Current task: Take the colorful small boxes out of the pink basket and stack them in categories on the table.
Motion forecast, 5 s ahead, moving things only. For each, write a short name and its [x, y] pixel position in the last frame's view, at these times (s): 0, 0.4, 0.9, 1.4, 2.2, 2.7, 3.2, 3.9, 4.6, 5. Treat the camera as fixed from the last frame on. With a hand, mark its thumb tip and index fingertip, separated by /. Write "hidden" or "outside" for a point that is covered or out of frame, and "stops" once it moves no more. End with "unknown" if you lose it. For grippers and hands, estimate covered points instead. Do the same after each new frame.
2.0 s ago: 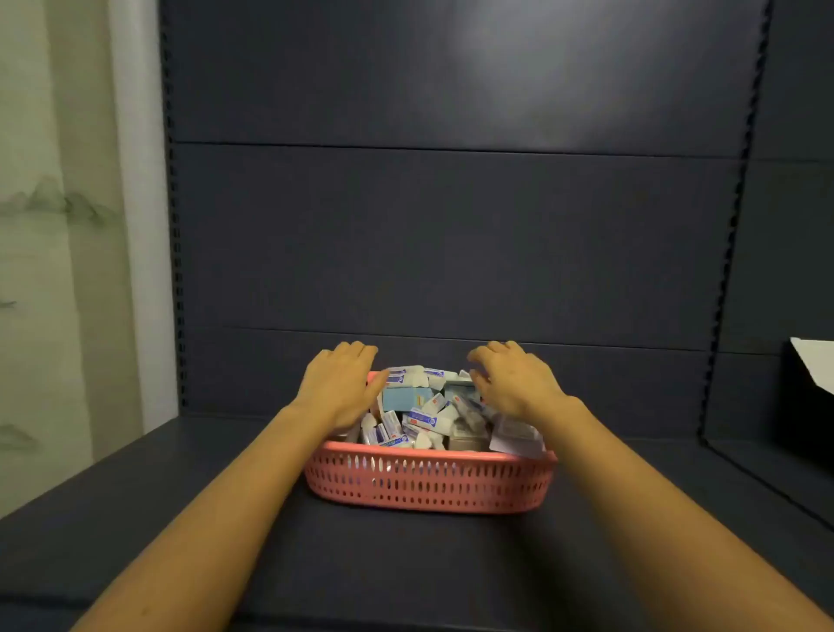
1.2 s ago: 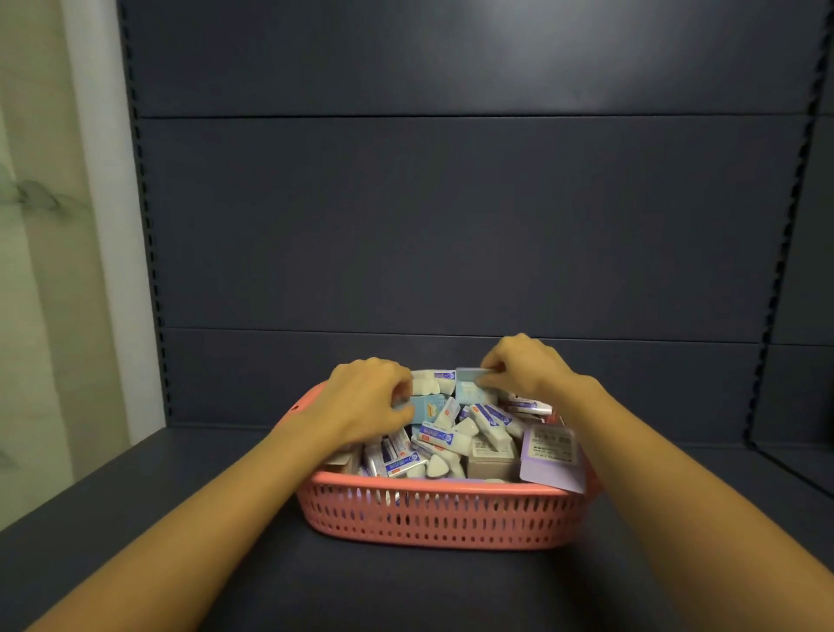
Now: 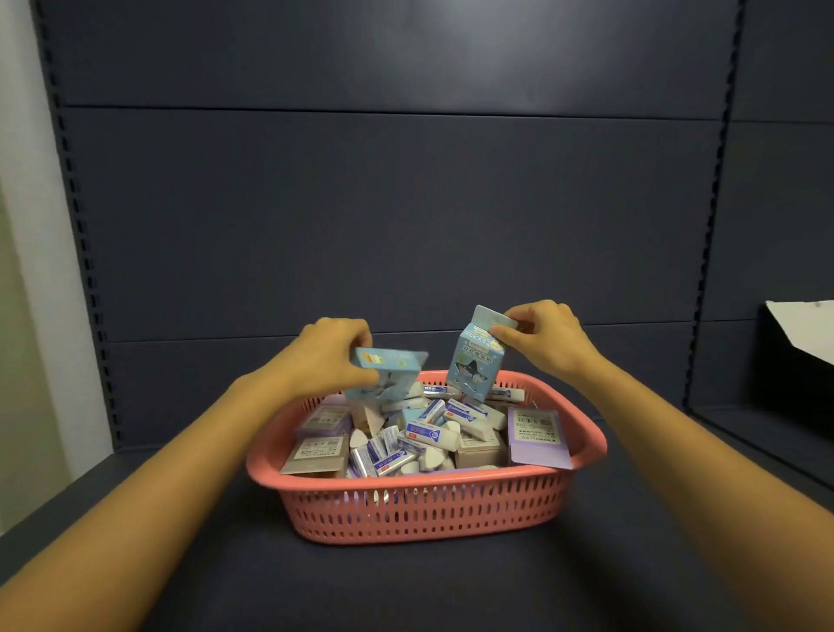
light blue small box: [477, 357] [534, 360] [783, 385] outside [719, 427] stops
light blue small box: [387, 373] [441, 337] [668, 337] [734, 448] [716, 463] stops
purple small box: [537, 437] [537, 437] [537, 437] [537, 437] [537, 437] [537, 437] [537, 437] [514, 399] [507, 390] [604, 361]
brown small box: [317, 455] [317, 455] [317, 455] [317, 455] [317, 455] [317, 455] [316, 458] [316, 463] [321, 439] [433, 343]
left hand: [379, 374]/[368, 354] [421, 353]/[428, 348] [664, 349]/[665, 352] [747, 458]/[739, 466] [628, 348]/[609, 351] [520, 373]/[503, 375] [396, 377]/[385, 380] [359, 450]/[328, 428] [324, 413]/[301, 426] [425, 291]/[423, 287]
right hand: [490, 323]/[494, 334] [558, 327]/[559, 343] [789, 343]/[784, 358] outside [691, 382]/[680, 387] [616, 376]/[596, 381] [580, 487]/[516, 406] [502, 359]/[527, 373] [508, 345]/[518, 365] [626, 314]/[617, 326]

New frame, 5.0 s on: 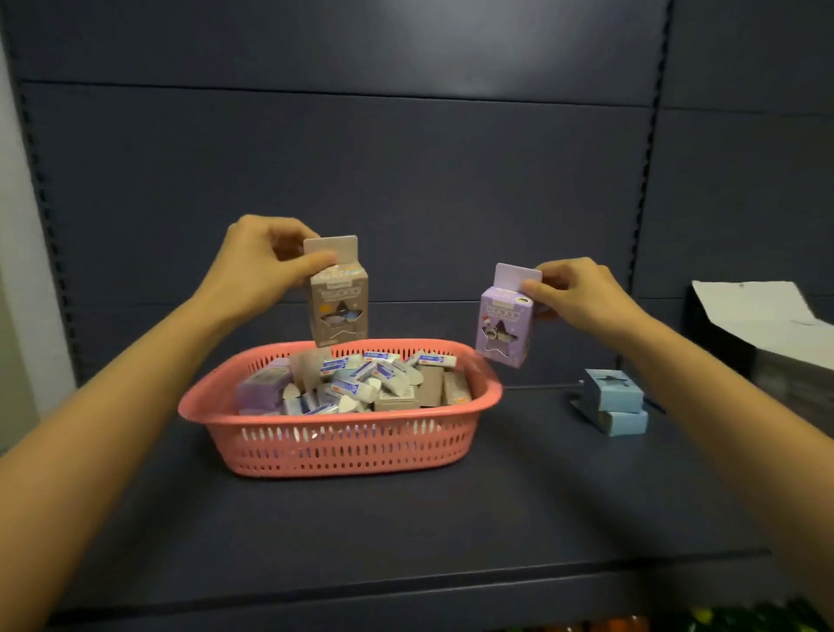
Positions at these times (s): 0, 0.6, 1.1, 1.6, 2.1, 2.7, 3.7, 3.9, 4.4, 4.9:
purple small box: [504, 322] [720, 359] [686, 397] [683, 404] stops
brown small box: [338, 298] [649, 421] [666, 470] stops
brown small box: [430, 384] [430, 384] [430, 384] [430, 384] [430, 384] [437, 387] [441, 340] [441, 342] [451, 333] [616, 333]
pink small box: [310, 367] [310, 367] [310, 367] [310, 367] [310, 367] [310, 367] [313, 371] [312, 371] [337, 314] [527, 320]
left hand: [332, 253]/[333, 250] [631, 375]/[636, 377] [618, 362]/[611, 359] [518, 320]/[505, 317] [363, 328]/[353, 328] [274, 343]/[273, 346] [329, 359]/[319, 348] [324, 365]/[314, 345] [340, 322]/[341, 293] [505, 328]/[516, 299]
right hand: [522, 280]/[518, 291] [736, 324]/[725, 323] [699, 365]/[682, 373] [625, 329]/[604, 325] [492, 338]/[473, 337] [415, 362]/[437, 356] [434, 321]/[446, 316] [434, 322]/[446, 318] [447, 316]/[457, 315] [617, 314]/[616, 312]

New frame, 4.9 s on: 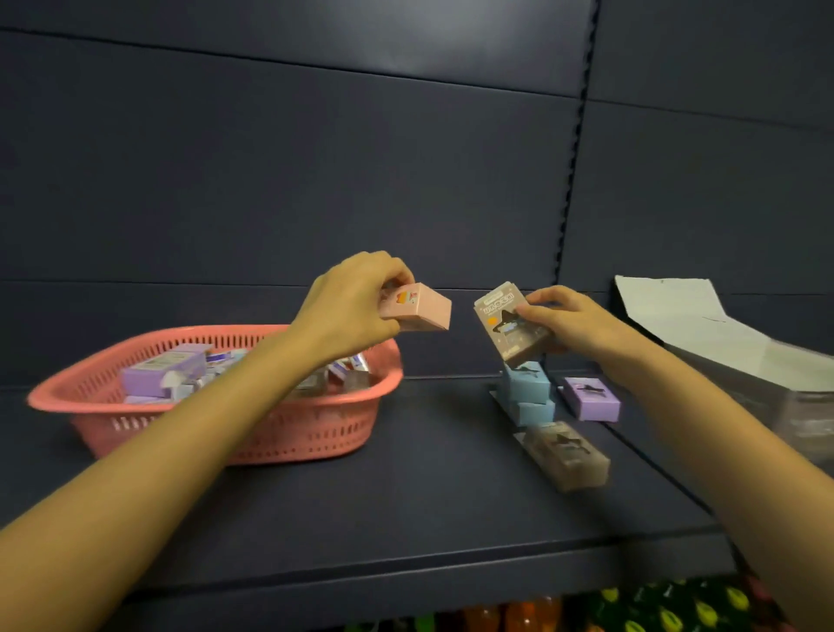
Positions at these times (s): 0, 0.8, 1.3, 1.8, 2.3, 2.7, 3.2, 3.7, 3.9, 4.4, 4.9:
brown small box: [512, 323] [580, 425] stops
pink small box: [416, 308] [567, 371] [696, 425] [653, 445] stops
purple small box: [165, 370] [165, 370] [165, 370] [165, 370] [165, 370] [165, 370] [168, 378] [166, 375] [170, 356] [162, 300] [233, 304]
brown small box: [365, 385] [365, 385] [365, 385] [365, 385] [365, 385] [365, 385] [365, 385] [365, 385] [367, 390] [348, 329] [365, 316]
left hand: [397, 316]/[410, 286] [554, 385]/[560, 356] [681, 411]/[691, 393] [590, 372]/[590, 360] [310, 333]/[307, 330] [145, 333]/[153, 333] [197, 360]/[186, 360] [206, 373]/[188, 349] [208, 352]/[187, 336] [183, 293]/[182, 273] [250, 286]/[254, 274]
right hand: [513, 304]/[516, 302] [625, 377]/[629, 397] [734, 330]/[719, 339] [659, 339]/[646, 346] [472, 333]/[462, 336] [337, 320]/[333, 326] [302, 318]/[299, 323] [342, 358]/[338, 358] [331, 378]/[356, 376] [326, 325]/[348, 311] [349, 306]/[365, 305]

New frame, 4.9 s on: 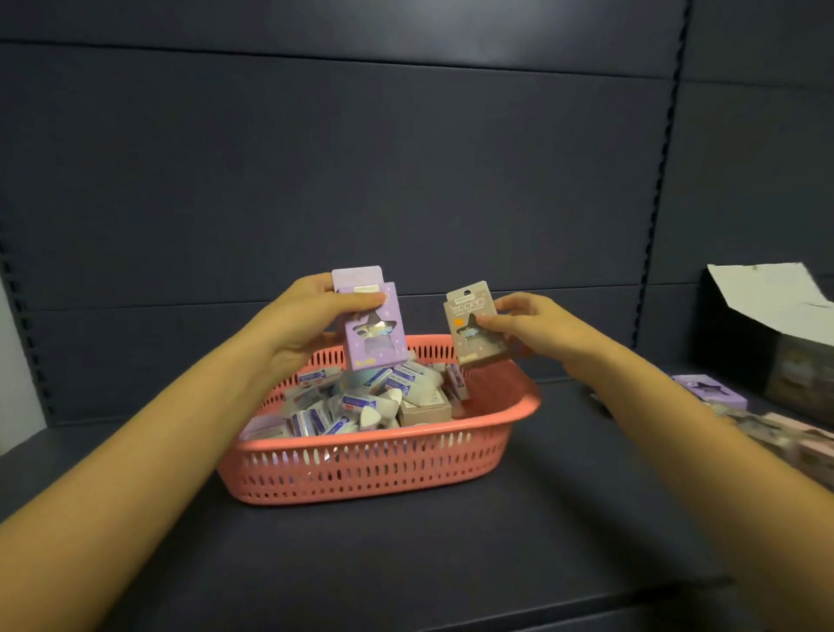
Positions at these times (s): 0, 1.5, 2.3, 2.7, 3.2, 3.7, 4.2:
purple small box: [371, 323] [723, 378] stops
brown small box: [476, 324] [817, 342] [727, 405] stops
left hand: [382, 302]/[385, 288] [707, 339]/[691, 334] [578, 322]/[559, 318] [504, 332]/[489, 329] [309, 356]/[304, 355] [278, 366]/[280, 366] [303, 370]/[303, 370]
right hand: [472, 316]/[479, 314] outside/[818, 319] [735, 370]/[737, 377] [674, 342]/[655, 341] [489, 354]/[471, 358] [417, 395]/[440, 411] [405, 397]/[427, 400]

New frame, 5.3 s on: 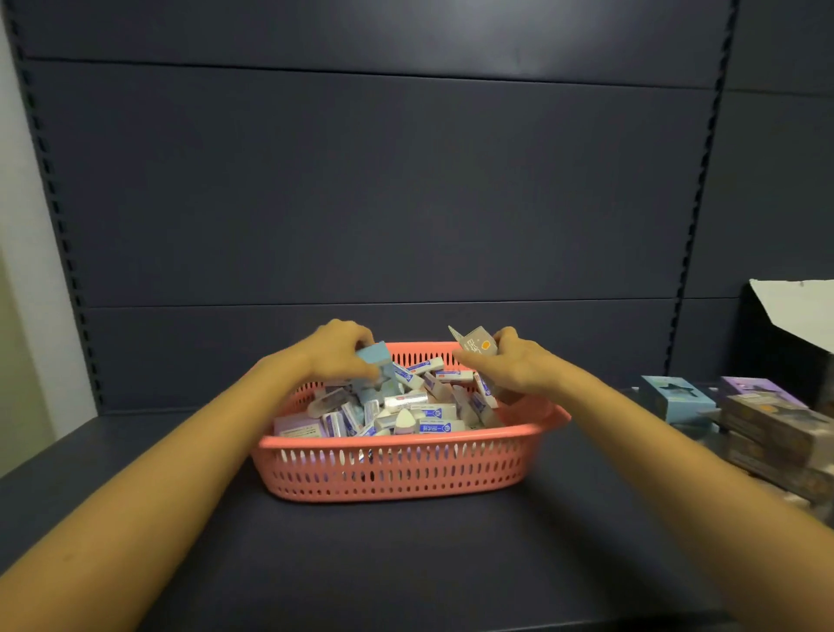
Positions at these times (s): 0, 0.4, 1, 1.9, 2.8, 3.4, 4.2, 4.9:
light blue small box: [374, 364] [353, 351] [474, 296] [674, 358] [653, 367] stops
brown small box: [481, 353] [454, 348] [615, 327] outside [796, 394] [782, 391] stops
left hand: [379, 373]/[371, 359] [350, 342]/[334, 343] [485, 308]/[484, 303] [706, 358]/[668, 369] [612, 330]/[581, 326] [498, 342]/[480, 342] [300, 398]/[298, 397] [311, 403]/[310, 400]
right hand: [451, 348]/[489, 345] [425, 345]/[462, 342] [584, 315]/[614, 307] outside [755, 377]/[749, 367] [685, 331]/[673, 323] [455, 379]/[444, 377] [424, 361]/[406, 367]

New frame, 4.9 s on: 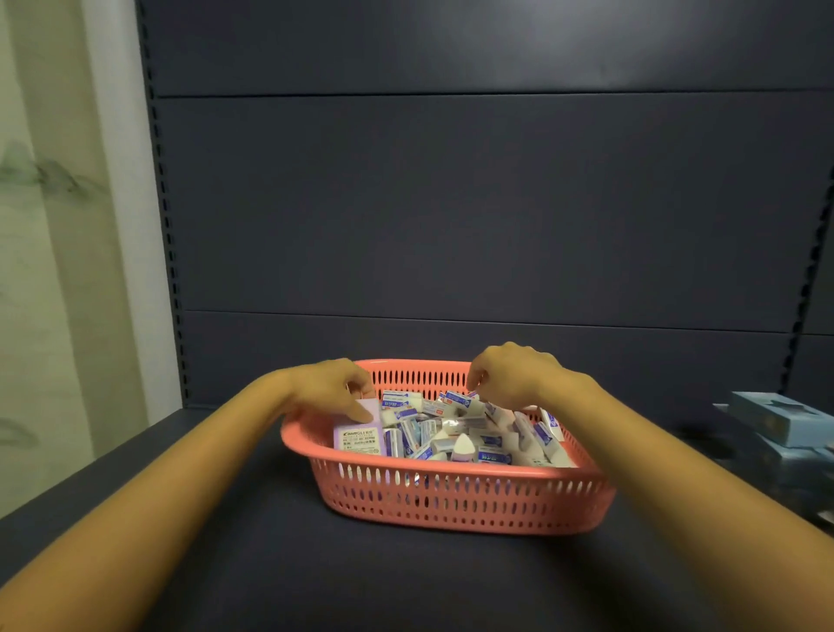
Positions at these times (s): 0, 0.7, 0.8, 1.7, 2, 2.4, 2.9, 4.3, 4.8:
purple small box: [358, 431] [343, 421] [335, 418] [329, 380] [398, 350] [523, 341] [722, 365] outside outside
light blue small box: hidden hidden [379, 419] [404, 347] [492, 341] [624, 324] [811, 372] [784, 400] [784, 400]
left hand: [369, 417]/[368, 414] [332, 389]/[319, 389] [319, 385]/[310, 379] [313, 342]/[307, 337] [382, 308]/[378, 305] [506, 292]/[503, 289] [694, 309]/[697, 310] outside outside
right hand: [485, 385]/[466, 388] [389, 401]/[399, 403] [384, 402]/[398, 393] [396, 338]/[397, 354] [469, 312]/[477, 339] [613, 310]/[609, 320] [802, 354]/[803, 367] outside outside

